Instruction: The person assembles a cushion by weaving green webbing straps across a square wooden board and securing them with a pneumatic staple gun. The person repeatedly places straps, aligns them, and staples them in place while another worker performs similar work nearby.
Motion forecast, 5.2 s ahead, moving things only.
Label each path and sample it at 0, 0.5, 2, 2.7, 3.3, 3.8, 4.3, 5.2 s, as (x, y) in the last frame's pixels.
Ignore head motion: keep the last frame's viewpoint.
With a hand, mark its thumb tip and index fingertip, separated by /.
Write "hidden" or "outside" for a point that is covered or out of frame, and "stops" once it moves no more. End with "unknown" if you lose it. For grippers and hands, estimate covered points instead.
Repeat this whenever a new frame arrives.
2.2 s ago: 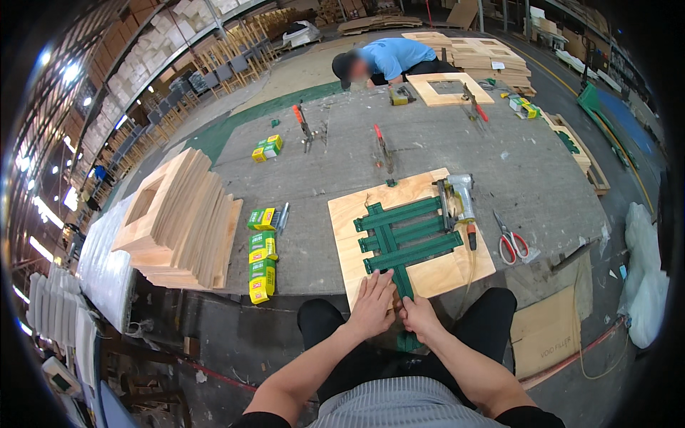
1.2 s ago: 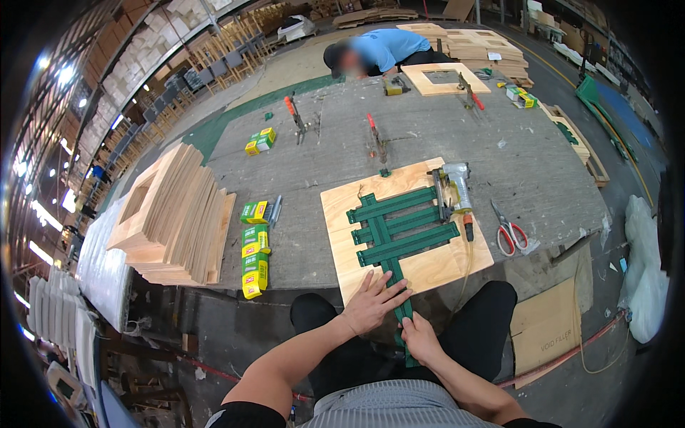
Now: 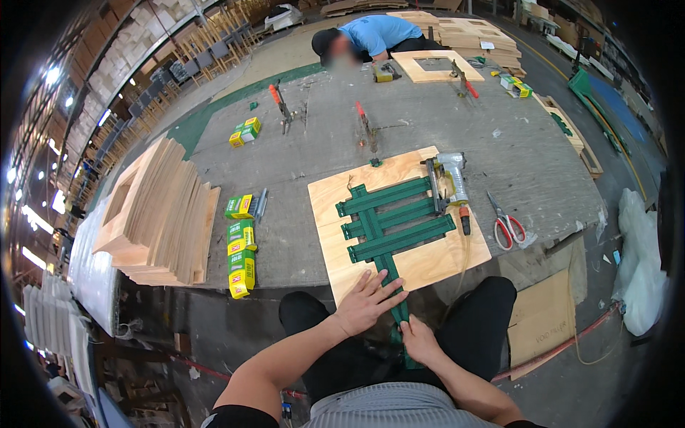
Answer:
silver pneumatic staple gun: (452, 180) (452, 180) (459, 180) (413, 276) (407, 278) (398, 285) (436, 279) (407, 270)
long green webbing strap: (398, 304) (401, 292) (401, 284) (408, 285) (407, 287) (405, 279) (403, 287) (380, 289)
left hand: (376, 306)/(407, 291) (395, 330)/(392, 319) (366, 274)/(388, 269) (373, 271)/(396, 266) (368, 275)/(388, 268) (370, 277)/(387, 274) (414, 304)/(413, 308) (387, 227)/(397, 242)
right hand: (403, 322)/(403, 326) (401, 309)/(404, 310) (454, 176)/(463, 174) (405, 284)/(411, 281) (402, 290)/(406, 289) (392, 299)/(399, 291) (429, 277)/(435, 275) (399, 280)/(407, 277)

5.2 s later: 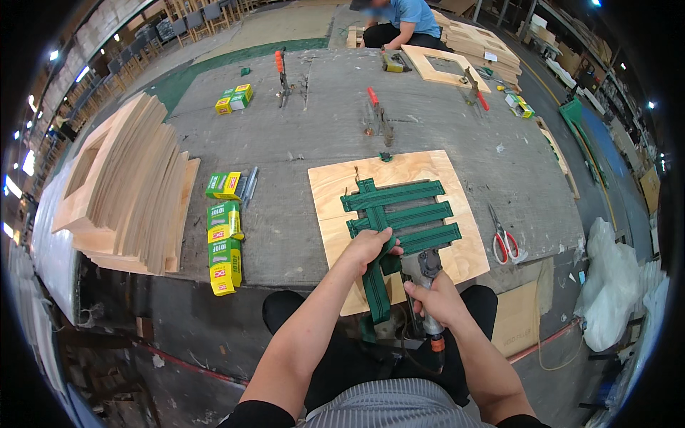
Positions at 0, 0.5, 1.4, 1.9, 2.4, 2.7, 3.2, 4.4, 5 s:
silver pneumatic staple gun: (425, 280) (410, 281) (467, 261) (464, 187) (476, 196) stops
red-handled scissors: (502, 236) (502, 236) (502, 236) (502, 236) (494, 234) (503, 244) (493, 248) (426, 269) (510, 219)
long green webbing strap: (377, 291) (375, 289) (371, 286) (380, 293) (378, 296) (381, 298) (373, 294) (376, 293) (380, 308)
left hand: (391, 227)/(397, 243) (388, 226)/(394, 241) (378, 238)/(382, 247) (390, 264)/(381, 270) (388, 262)/(379, 269) (393, 258)/(384, 263) (377, 250)/(376, 256) (388, 240)/(391, 264) (370, 311)/(378, 317)
right hand: (406, 286)/(411, 283) (399, 288)/(406, 282) (445, 244)/(443, 244) (435, 172)/(442, 178) (487, 233)/(495, 226) (502, 249)/(511, 236) (485, 264)/(494, 239) (416, 276)/(409, 259) (506, 227)/(513, 215)

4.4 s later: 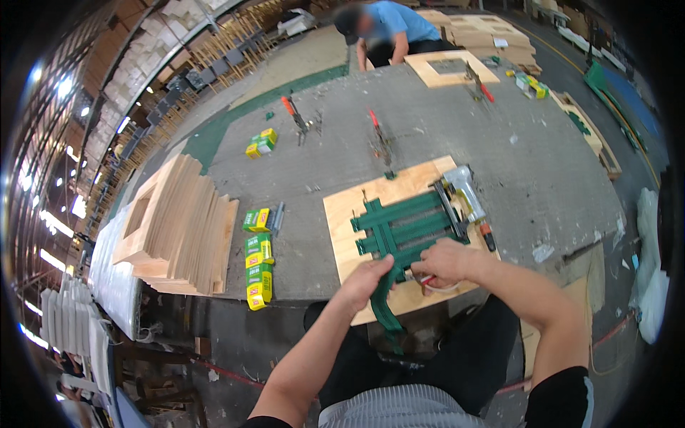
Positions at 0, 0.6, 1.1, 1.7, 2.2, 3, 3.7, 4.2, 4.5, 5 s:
silver pneumatic staple gun: (462, 199) (462, 199) (458, 197) (510, 201) stops
red-handled scissors: (427, 278) (525, 215) (524, 227) stops
long green webbing strap: (382, 303) (398, 319) (392, 315) (394, 317) (420, 298) (417, 308) (421, 270) (427, 267) (428, 285) (429, 283)
left hand: (391, 254)/(396, 276) (388, 321)/(397, 328) (375, 309)/(388, 316) (394, 315)/(384, 284) (416, 255)/(412, 215) (430, 258)/(426, 251) (414, 220)/(413, 220) (420, 216)/(417, 207) (423, 217)/(419, 209) (420, 200)/(414, 202)
right hand: (428, 286)/(421, 271) (530, 225)/(535, 210) (466, 199)/(478, 195) (497, 219)/(502, 213) (420, 330)/(421, 335) (425, 269)/(423, 262) (430, 265)/(423, 265) (425, 267)/(434, 258) (427, 219)/(419, 220) (435, 202)/(420, 209)

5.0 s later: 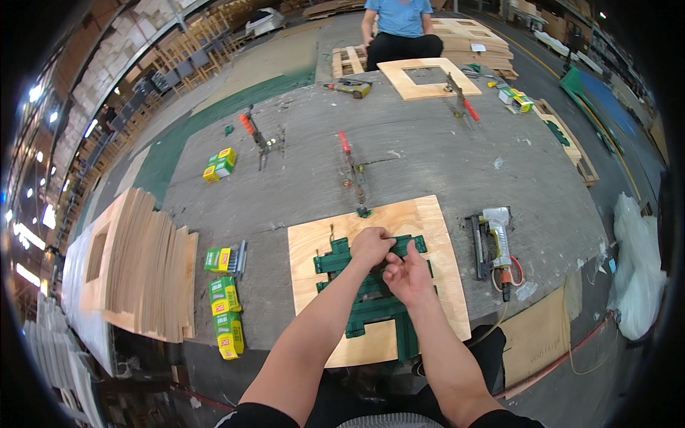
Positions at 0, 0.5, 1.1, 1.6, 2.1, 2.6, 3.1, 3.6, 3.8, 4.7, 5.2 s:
long green webbing strap: (405, 326) (398, 292) (404, 301) (408, 304) (409, 304) (409, 303) (411, 304) (415, 305) (409, 305) (408, 303) (416, 303)
left hand: (391, 236)/(384, 236) (379, 227)/(377, 219) (386, 229)/(383, 230) (383, 229)/(381, 234) (385, 229)/(382, 234) (388, 237)/(383, 232) (394, 250)/(387, 232) (397, 251)/(390, 231) (393, 252)/(386, 231) (395, 250)/(389, 229) (401, 249)/(395, 228)
right hand: (410, 242)/(392, 251) (388, 329)/(388, 311) (405, 233)/(405, 224) (397, 231)/(396, 227) (397, 233)/(396, 228) (399, 233)/(399, 231) (398, 221)/(399, 217) (401, 221)/(402, 218) (404, 213)/(401, 216) (476, 207)/(481, 206) (496, 229)/(505, 225)

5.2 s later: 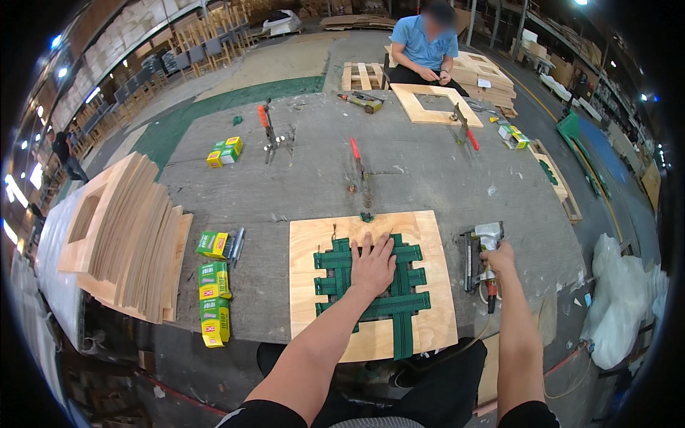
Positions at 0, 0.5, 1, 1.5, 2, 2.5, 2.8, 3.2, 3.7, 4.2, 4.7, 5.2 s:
silver pneumatic staple gun: (485, 255) (416, 250) (394, 246) (387, 246) (391, 247) (404, 246) (407, 242) (451, 248) (454, 253) stops
long green webbing strap: (402, 309) (403, 309) (405, 310) (406, 310) (407, 311) (407, 311) (393, 305) (401, 318) (398, 338) (401, 336) (403, 345) (402, 351)
left hand: (396, 256)/(392, 236) (392, 255)/(389, 236) (393, 255)/(390, 237) (389, 256)/(387, 240) (388, 258)/(386, 244) (388, 258)/(386, 245) (366, 248)/(366, 238) (385, 377)/(384, 364) (403, 368)/(409, 373) (386, 375)/(382, 371) (388, 351)/(411, 327) (386, 353)/(411, 338)
right hand: (481, 249)/(490, 246) (420, 237)/(425, 235) (398, 240)/(405, 234) (392, 239)/(398, 234) (390, 243)/(395, 236) (397, 241)/(403, 235) (395, 232)/(399, 230) (447, 235)/(456, 239) (429, 331)/(421, 332) (402, 324)/(391, 333) (400, 346)/(393, 355) (399, 362)/(392, 370)

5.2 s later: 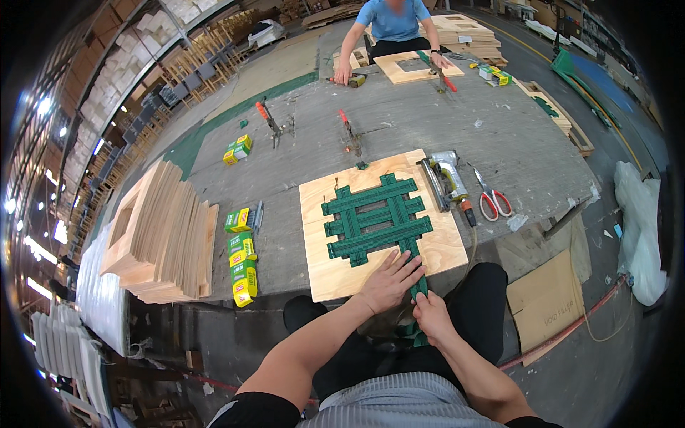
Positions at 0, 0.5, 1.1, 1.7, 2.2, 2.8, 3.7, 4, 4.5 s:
silver pneumatic staple gun: (447, 180) (447, 180) (447, 180) (447, 180) (452, 180) (469, 209) (427, 264) (421, 267) (449, 264)
long green webbing strap: (417, 280) (417, 284) (419, 261) stops
left hand: (405, 288)/(425, 266) (403, 289)/(424, 268) (410, 304)/(431, 283) (428, 288)/(430, 281) (429, 288)/(429, 270) (429, 283)/(429, 264) (429, 282)/(424, 269) (429, 281)/(426, 272) (429, 281)/(428, 275)
right hand: (418, 293)/(412, 304) (418, 299)/(413, 309) (420, 294)/(421, 302) (424, 297)/(425, 300) (457, 187)/(465, 186) (459, 197)/(468, 201) (419, 270)/(425, 265) (415, 273)/(420, 268) (439, 259)/(445, 257)

